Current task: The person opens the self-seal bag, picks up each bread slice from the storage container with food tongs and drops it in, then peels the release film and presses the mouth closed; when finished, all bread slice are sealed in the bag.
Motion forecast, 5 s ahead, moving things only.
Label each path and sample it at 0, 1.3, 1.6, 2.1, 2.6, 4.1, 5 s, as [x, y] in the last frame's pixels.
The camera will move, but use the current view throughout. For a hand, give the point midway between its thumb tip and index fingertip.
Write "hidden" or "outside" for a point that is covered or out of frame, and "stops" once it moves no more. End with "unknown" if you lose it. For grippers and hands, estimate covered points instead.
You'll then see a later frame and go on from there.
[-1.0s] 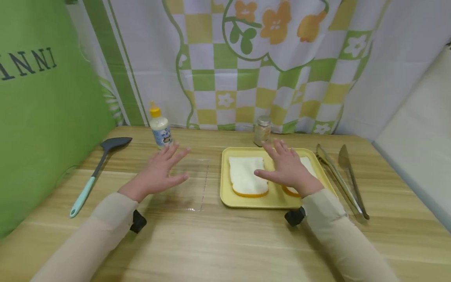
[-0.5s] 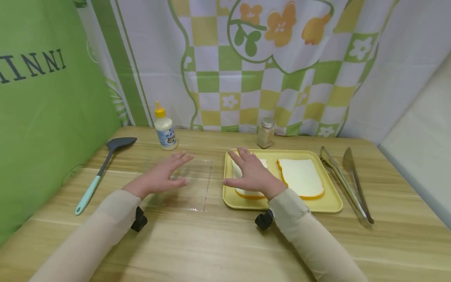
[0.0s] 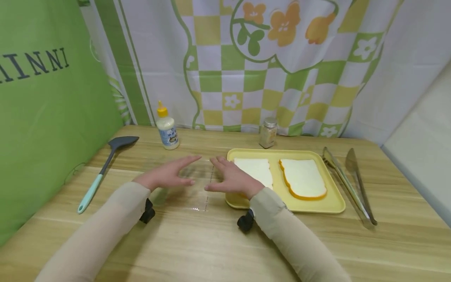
left hand: [201, 169] [201, 181] [198, 182] [188, 185] [191, 179] [181, 171] [188, 176]
right hand: [212, 171] [209, 180] [210, 180] [210, 180] [210, 180] [210, 181] [249, 167]

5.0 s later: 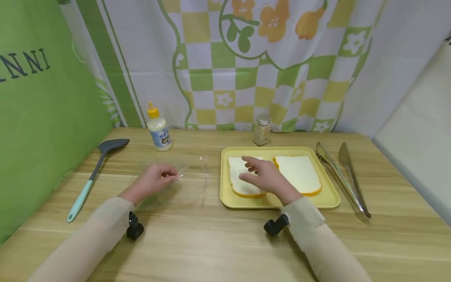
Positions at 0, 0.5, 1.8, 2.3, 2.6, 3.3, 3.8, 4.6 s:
metal food tongs: [346, 178] [346, 178] [346, 179] [346, 178] [349, 172] [320, 163] [297, 173] [286, 171]
right hand: [244, 166] [303, 166] [353, 184] [355, 183] [357, 178] [333, 176] [312, 180] [297, 178]

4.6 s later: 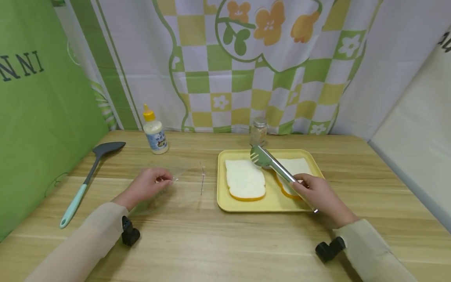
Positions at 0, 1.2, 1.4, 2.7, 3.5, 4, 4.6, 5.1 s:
metal food tongs: [283, 174] [275, 178] [273, 177] [242, 198] [252, 184] [265, 183] [268, 180] [270, 179]
white bread slice with orange crust: [245, 180] [240, 180] [239, 180] [234, 172] [234, 163] [244, 170] [244, 173] [245, 165]
right hand: [293, 180] [286, 184] [284, 185] [252, 206] [264, 196] [284, 190] [284, 187] [288, 187]

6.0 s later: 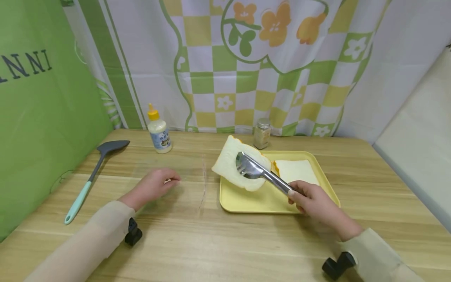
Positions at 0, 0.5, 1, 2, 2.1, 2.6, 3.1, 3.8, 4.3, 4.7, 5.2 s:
metal food tongs: [272, 178] [255, 190] [259, 196] [266, 188] [267, 190] [270, 194] [264, 194] [264, 195] [259, 191] [258, 196] [253, 195]
white bread slice with orange crust: [241, 164] [217, 181] [220, 188] [224, 182] [225, 184] [227, 190] [220, 192] [223, 191] [216, 188] [216, 194] [212, 194]
right hand: [289, 191] [270, 198] [272, 202] [283, 195] [283, 196] [285, 199] [278, 199] [278, 200] [272, 197] stops

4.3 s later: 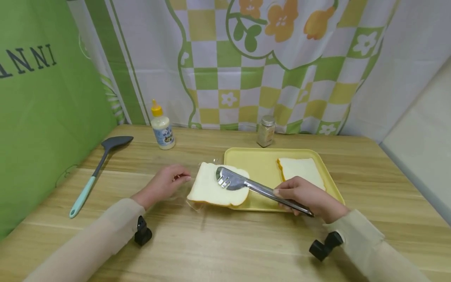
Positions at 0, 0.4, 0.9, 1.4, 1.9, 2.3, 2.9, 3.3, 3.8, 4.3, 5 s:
metal food tongs: [262, 190] [261, 194] [256, 193] [254, 192] [252, 194] [252, 194] [251, 189] [248, 189] [244, 191] [239, 188] [234, 187]
white bread slice with orange crust: [218, 186] [219, 192] [215, 192] [213, 188] [212, 192] [212, 191] [210, 183] [207, 183] [204, 186] [201, 184] [198, 184]
right hand: [275, 195] [274, 198] [273, 198] [269, 198] [267, 199] [265, 199] [262, 194] [257, 194] [253, 194] [250, 193] [245, 192]

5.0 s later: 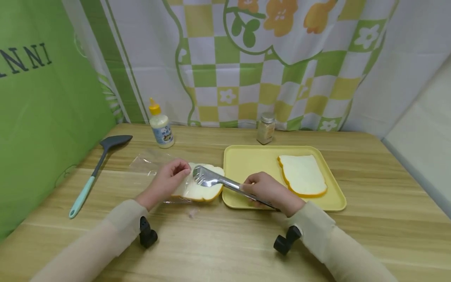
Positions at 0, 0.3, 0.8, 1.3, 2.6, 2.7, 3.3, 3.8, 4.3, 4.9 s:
clear plastic self-seal bag: [171, 178] [173, 179] [173, 180] [174, 179] [177, 176] [176, 175] [178, 179] [180, 179] [179, 177] [180, 184]
metal food tongs: [234, 186] [240, 181] [239, 181] [241, 181] [231, 184] [230, 184] [229, 184] [226, 184] [222, 183] [233, 188]
white bread slice with orange crust: [197, 183] [201, 175] [203, 174] [203, 175] [194, 179] [193, 180] [192, 183] [188, 183] [185, 182] [185, 188]
left hand: [193, 171] [193, 170] [198, 183] [193, 173] [198, 176] [199, 177] [197, 175] [200, 179] [201, 178] [195, 174]
right hand: [245, 191] [249, 186] [250, 185] [251, 185] [242, 187] [241, 187] [239, 187] [235, 187] [232, 187] [246, 191]

